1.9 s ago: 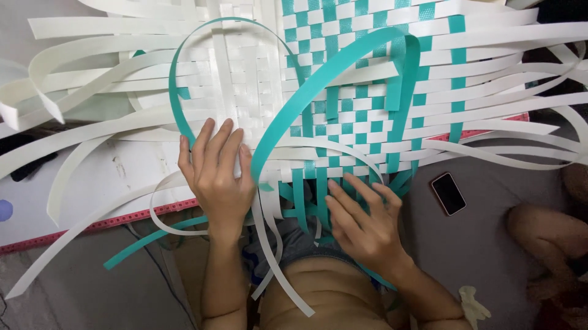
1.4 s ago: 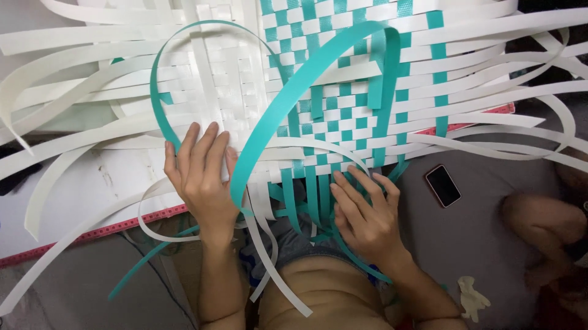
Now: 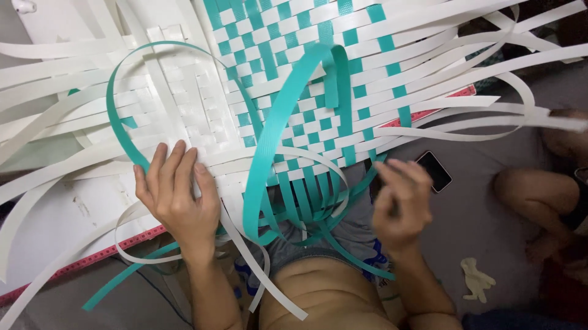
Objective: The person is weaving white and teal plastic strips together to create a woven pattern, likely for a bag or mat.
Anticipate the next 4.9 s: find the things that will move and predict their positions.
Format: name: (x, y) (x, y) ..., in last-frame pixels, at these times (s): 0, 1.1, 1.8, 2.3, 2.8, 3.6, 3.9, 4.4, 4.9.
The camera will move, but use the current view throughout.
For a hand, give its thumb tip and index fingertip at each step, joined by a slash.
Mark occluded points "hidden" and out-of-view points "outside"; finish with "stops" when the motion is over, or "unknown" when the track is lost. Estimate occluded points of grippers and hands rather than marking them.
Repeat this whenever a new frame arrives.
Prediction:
white and teal woven mat: (262, 103) (250, 108) (256, 104) (262, 98) (272, 104) (311, 75) (320, 77) (259, 104) (262, 101)
left hand: (200, 162)/(196, 151) (201, 161)/(195, 151) (213, 170)/(204, 153) (319, 201)/(319, 186) (347, 116)/(385, 101) (363, 103)/(374, 98) (362, 103)/(372, 98) (337, 103)/(361, 99) (348, 105)/(370, 97)
right hand: (384, 183)/(376, 169) (382, 163)/(373, 176) (374, 164)/(370, 183) (381, 166)/(378, 180) (384, 164)/(386, 180) (408, 151)/(414, 156) (391, 147)/(404, 127) (369, 155)/(382, 125) (385, 153)/(392, 125)

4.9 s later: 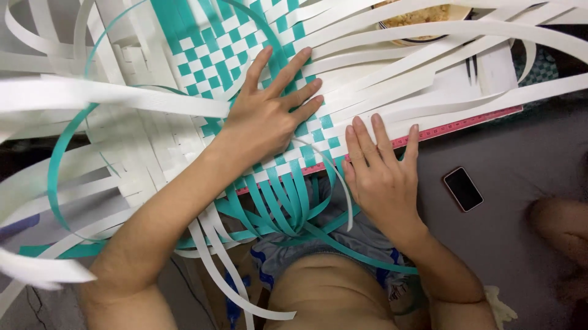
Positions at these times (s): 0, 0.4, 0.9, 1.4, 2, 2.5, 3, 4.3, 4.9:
white and teal woven mat: (211, 105) (220, 95) (214, 89) (217, 84) (239, 94) (240, 100) (236, 98) (234, 102) (238, 97)
left hand: (302, 108)/(321, 99) (310, 100)/(333, 90) (307, 114)/(331, 96) (308, 120)/(333, 99) (323, 124)/(337, 99) (237, 191)/(239, 186) (121, 177)/(130, 178) (150, 170)/(150, 165) (146, 164)/(143, 161)
right hand: (343, 156)/(346, 126) (352, 154)/(359, 123) (346, 163)/(353, 131) (441, 96)/(457, 102) (447, 92)/(460, 127) (458, 85)/(467, 108) (468, 79)/(474, 108) (453, 82)/(462, 113) (457, 83)/(463, 107)

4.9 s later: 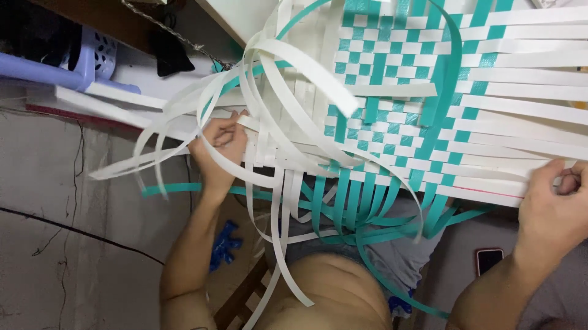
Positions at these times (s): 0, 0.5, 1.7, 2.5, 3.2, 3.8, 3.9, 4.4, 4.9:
left hand: (241, 124)/(241, 121) (238, 121)/(238, 115) (194, 126)/(186, 116) (206, 140)/(194, 131) (422, 171)/(457, 154) (418, 171)/(450, 147) (415, 171)/(447, 145) stops
right hand: (560, 163)/(559, 187) (561, 162)/(560, 184) (562, 161)/(563, 181) (578, 169)/(572, 190) (580, 169)/(572, 189) outside/(587, 182) outside/(586, 179) outside outside

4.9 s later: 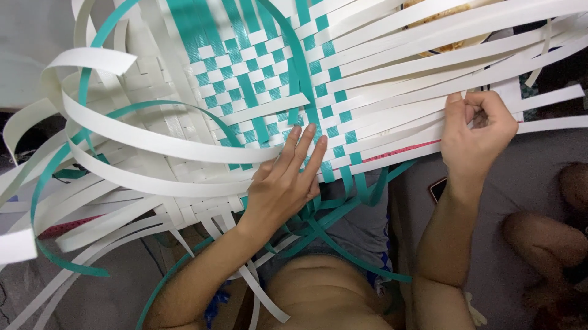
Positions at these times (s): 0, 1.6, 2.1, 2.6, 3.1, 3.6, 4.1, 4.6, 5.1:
left hand: (312, 167)/(326, 137) (315, 167)/(329, 136) (316, 167)/(329, 137) (309, 167)/(319, 148) stops
right hand: (458, 94)/(457, 107) outside outside (524, 171)/(539, 157) (401, 298)/(408, 327) outside/(341, 327) (369, 182)/(359, 180) (385, 145)/(396, 136) (514, 137)/(526, 143)

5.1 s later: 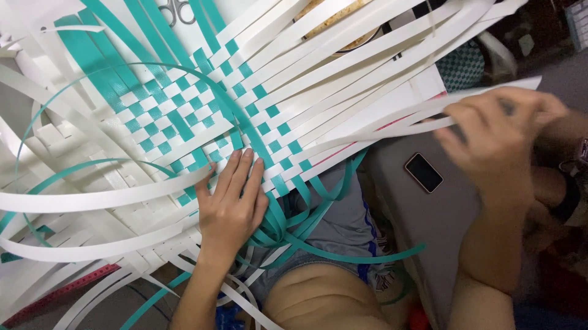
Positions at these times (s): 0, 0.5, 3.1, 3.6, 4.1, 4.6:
white and teal woven mat: (164, 158) (170, 154) hidden hidden hidden (282, 161)
loose teal plastic strip: hidden hidden (335, 132) (343, 160) (527, 155) (372, 266)
right hand: (439, 114)/(450, 117) (528, 76)/(526, 65) (340, 167)/(344, 169) (355, 170)/(349, 170) (507, 195)/(499, 194) (397, 283)/(386, 274)

